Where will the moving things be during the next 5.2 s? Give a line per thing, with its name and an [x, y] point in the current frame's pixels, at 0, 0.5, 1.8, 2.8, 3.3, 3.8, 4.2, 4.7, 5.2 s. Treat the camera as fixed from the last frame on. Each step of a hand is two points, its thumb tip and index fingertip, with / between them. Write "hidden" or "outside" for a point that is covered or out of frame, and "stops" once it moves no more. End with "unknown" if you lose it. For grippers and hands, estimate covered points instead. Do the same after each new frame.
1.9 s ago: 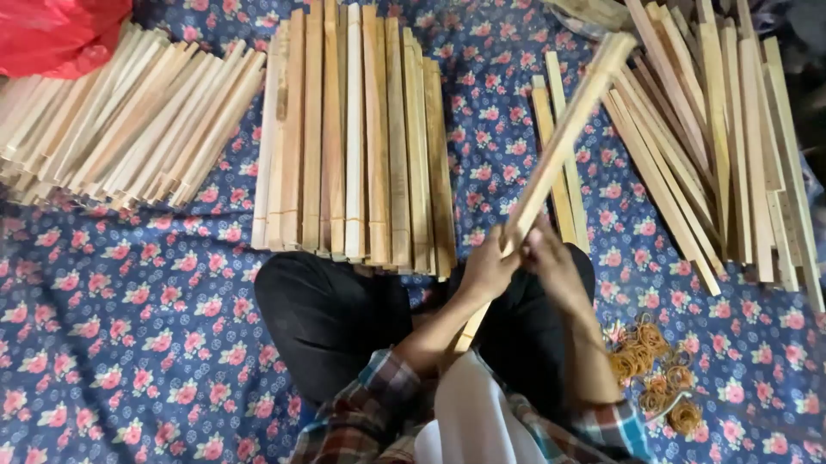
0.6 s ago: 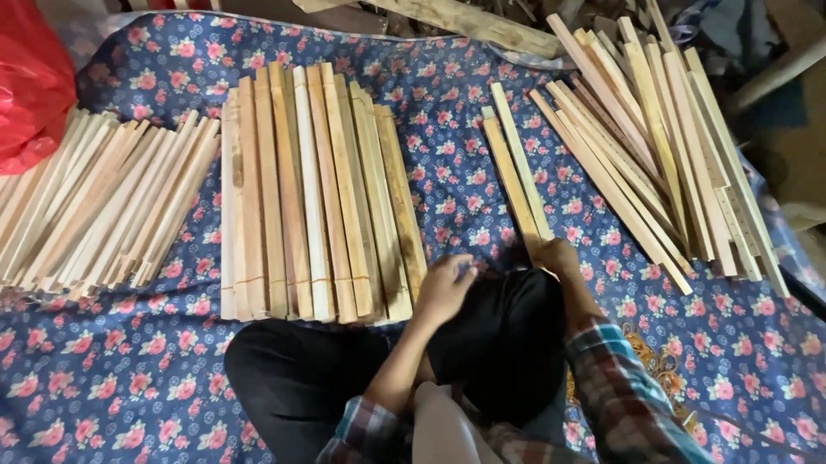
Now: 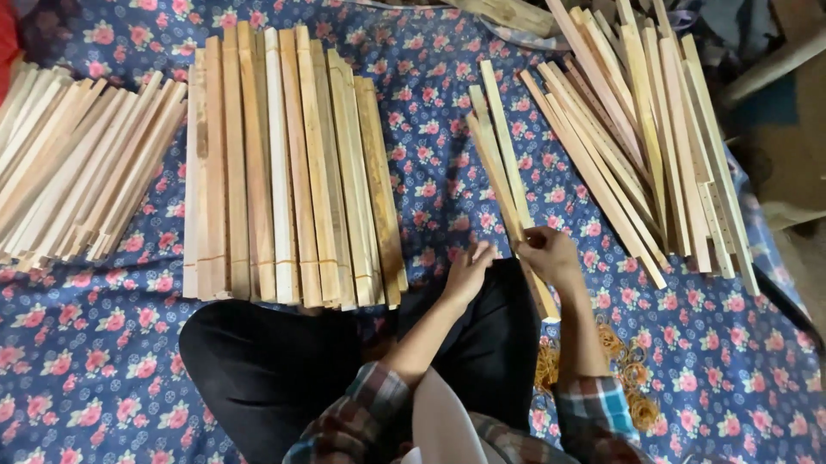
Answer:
pair of wooden slats, one orange-toned: [512, 219] [441, 251] [445, 254] [502, 268] [391, 324] [384, 334] [382, 336] [383, 335] [362, 346]
left hand: [497, 249]/[494, 248] [444, 250]/[447, 249] [445, 245]/[457, 249] [435, 315]/[441, 279] [438, 310]/[411, 313] [453, 311]/[429, 309] [428, 332]/[428, 302] [428, 326]/[427, 301] [472, 293]/[474, 283]
right hand: [515, 248]/[525, 236] [514, 241]/[537, 252] [475, 313]/[485, 312] [636, 204]/[646, 186] [520, 252]/[551, 246] [535, 261]/[540, 247] [538, 267]/[545, 250] [541, 270]/[546, 254] [522, 282]/[528, 267]

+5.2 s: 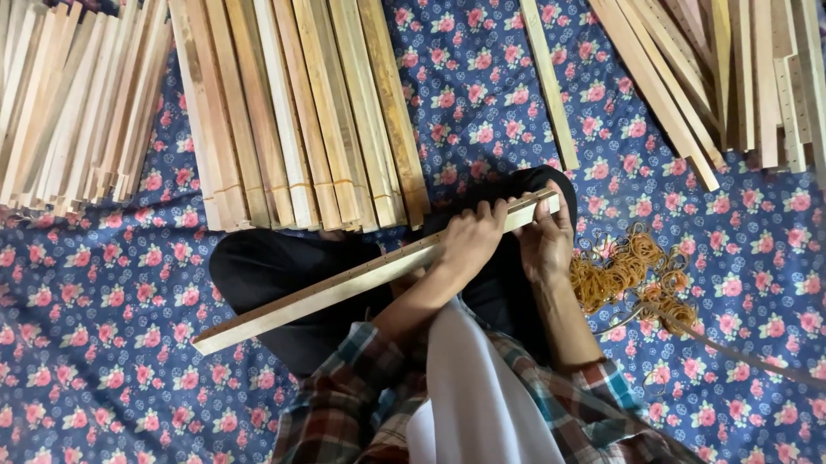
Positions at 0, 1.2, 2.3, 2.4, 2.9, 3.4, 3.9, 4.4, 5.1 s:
pair of wooden slats, one orange-toned: [379, 272] [381, 287] [372, 294] [373, 293] [376, 290] [374, 285] [357, 278] [362, 293] [329, 131]
left hand: [492, 215]/[494, 205] [521, 224]/[496, 228] [513, 233]/[489, 240] [513, 232]/[489, 240] [512, 232]/[492, 236] [496, 219]/[493, 198] [460, 196]/[458, 189] [468, 216]/[461, 201] [468, 249]/[461, 216]
right hand: [548, 200]/[555, 184] [597, 234]/[602, 233] [586, 224]/[588, 212] [582, 221]/[594, 211] [540, 217]/[546, 177] [498, 239]/[501, 217] [548, 253]/[564, 248] [520, 207]/[490, 189] [470, 267]/[459, 263]

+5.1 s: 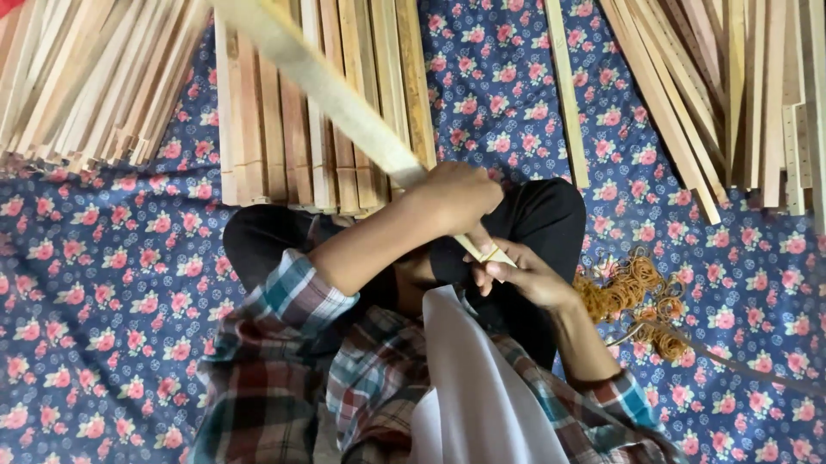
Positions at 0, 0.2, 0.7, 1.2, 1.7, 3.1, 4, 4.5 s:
pair of wooden slats, one orange-toned: [361, 122] [464, 126] [500, 139] [498, 150] [506, 152] [418, 264] [394, 277] [395, 282]
left hand: [482, 251]/[478, 219] [487, 81]/[433, 29] [531, 111]/[518, 122] [534, 112]/[520, 122] [539, 146]/[526, 146] [464, 246]/[479, 231] [539, 233]/[516, 232] [537, 233]/[518, 234]
right hand: [485, 268]/[472, 264] [477, 263]/[460, 253] [472, 254]/[461, 258] [466, 258]/[455, 257] [474, 266]/[453, 262] [608, 192]/[613, 179] [603, 255]/[605, 259] [575, 248]/[586, 241]

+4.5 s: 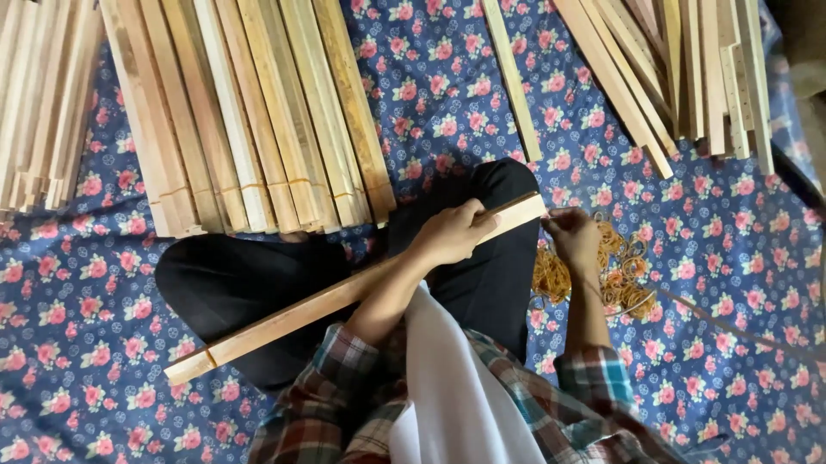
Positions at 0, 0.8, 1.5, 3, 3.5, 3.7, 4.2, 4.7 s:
pair of wooden slats, one orange-toned: [359, 289] [369, 275] [356, 288] [292, 264] [304, 274] [330, 251] [496, 195] [569, 179]
left hand: [497, 220]/[481, 221] [490, 197]/[484, 198] [469, 212]/[467, 213] [462, 235]/[453, 232] [484, 218]/[496, 204] [512, 205]/[517, 192] [435, 240]/[411, 194] [411, 272]/[386, 259]
right hand: [541, 223]/[551, 215] [522, 214]/[543, 189] [492, 212]/[508, 182] [502, 211]/[492, 197] [521, 203]/[496, 206] [540, 193]/[514, 196] [675, 130]/[646, 134] [725, 101]/[695, 94]

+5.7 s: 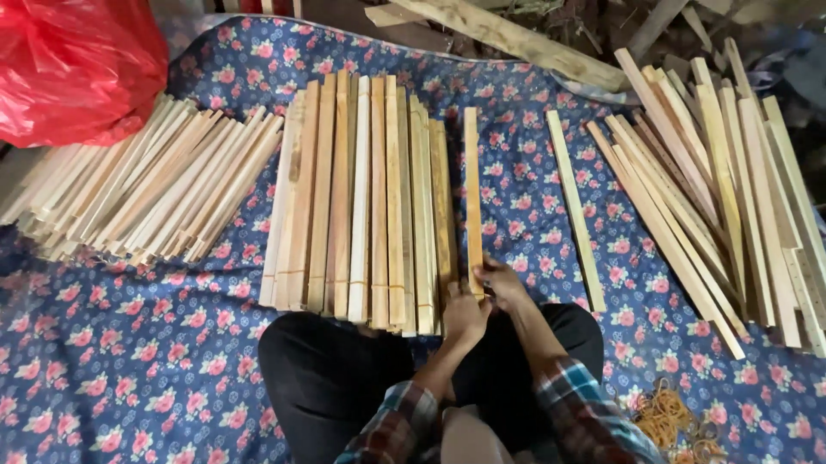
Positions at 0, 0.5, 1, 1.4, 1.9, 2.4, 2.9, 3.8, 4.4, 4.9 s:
pair of wooden slats, one orange-toned: [474, 204] [456, 204] [455, 204] [454, 219] stops
pale cream wooden slat: [574, 209] [574, 209] [574, 209] [567, 198] [560, 231] [555, 234] [550, 236] [535, 242] [532, 256] [518, 259]
yellowish wooden slat: [721, 187] [721, 187] [721, 187] [721, 187] [721, 187] [721, 187] [721, 187] [636, 198] [646, 230] [646, 230]
left hand: [488, 299]/[464, 283] [478, 298]/[468, 275] [470, 301]/[461, 292] [524, 314]/[508, 295] [566, 275]/[562, 281] [551, 281]/[562, 288] [543, 282]/[548, 284] [532, 288]/[537, 290] [519, 296]/[527, 305] [519, 296]/[503, 311]
right hand: [472, 269]/[483, 257] [468, 269]/[463, 263] [465, 274]/[464, 266] [566, 268]/[600, 271] [581, 299]/[584, 298] [753, 291]/[741, 296] [726, 278]/[720, 287] [602, 259]/[613, 262] [535, 316]/[544, 318] [515, 326]/[521, 328]

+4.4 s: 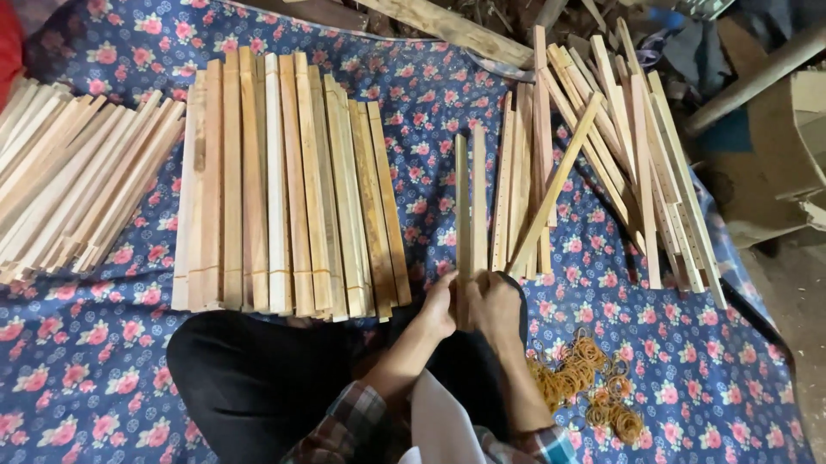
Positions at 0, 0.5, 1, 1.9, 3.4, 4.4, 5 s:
pale cream wooden slat: [463, 229] [449, 234] [455, 236] [460, 302] [382, 348] [372, 351] [368, 358]
left hand: [455, 269]/[463, 277] [453, 268]/[440, 285] [438, 293]/[433, 292] [331, 366]/[345, 334] [452, 321]/[461, 315] [512, 309]/[484, 313] [497, 319]/[471, 327]
right hand: [468, 285]/[478, 287] [452, 297]/[458, 299] [459, 247]/[458, 259] [571, 254]/[584, 238] [550, 285]/[536, 286] [541, 286]/[529, 290] [542, 330]/[553, 335]

